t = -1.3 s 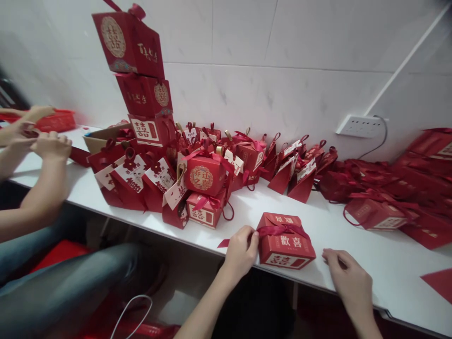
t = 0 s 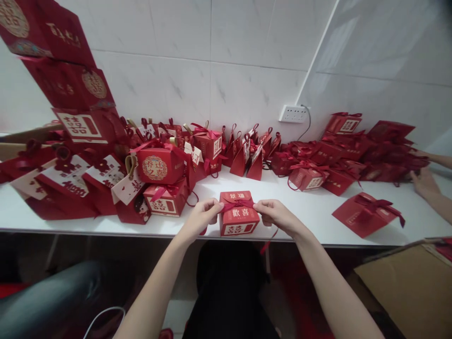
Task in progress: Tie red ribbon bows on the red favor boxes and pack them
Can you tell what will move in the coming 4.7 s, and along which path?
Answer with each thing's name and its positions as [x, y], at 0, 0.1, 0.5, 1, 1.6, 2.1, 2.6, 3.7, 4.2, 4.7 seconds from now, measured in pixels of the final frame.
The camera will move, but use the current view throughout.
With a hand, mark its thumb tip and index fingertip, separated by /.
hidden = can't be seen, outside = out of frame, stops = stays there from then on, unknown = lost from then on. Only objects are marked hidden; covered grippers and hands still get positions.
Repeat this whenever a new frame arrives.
left hand: [226, 202]/[215, 213] [226, 204]/[214, 214] [225, 209]/[215, 220] [228, 208]/[220, 220] [239, 202]/[238, 201] [245, 197]/[244, 203] [242, 192]/[239, 197] [238, 190]/[237, 197] [236, 192]/[236, 197] [233, 197]/[228, 203]
right hand: [251, 204]/[261, 214] [254, 206]/[265, 216] [261, 206]/[266, 219] [250, 207]/[244, 213] [245, 201]/[238, 207] [247, 200]/[238, 207] [249, 202]/[246, 213] [242, 202]/[244, 209] [241, 205]/[244, 208] [237, 204]/[238, 206]

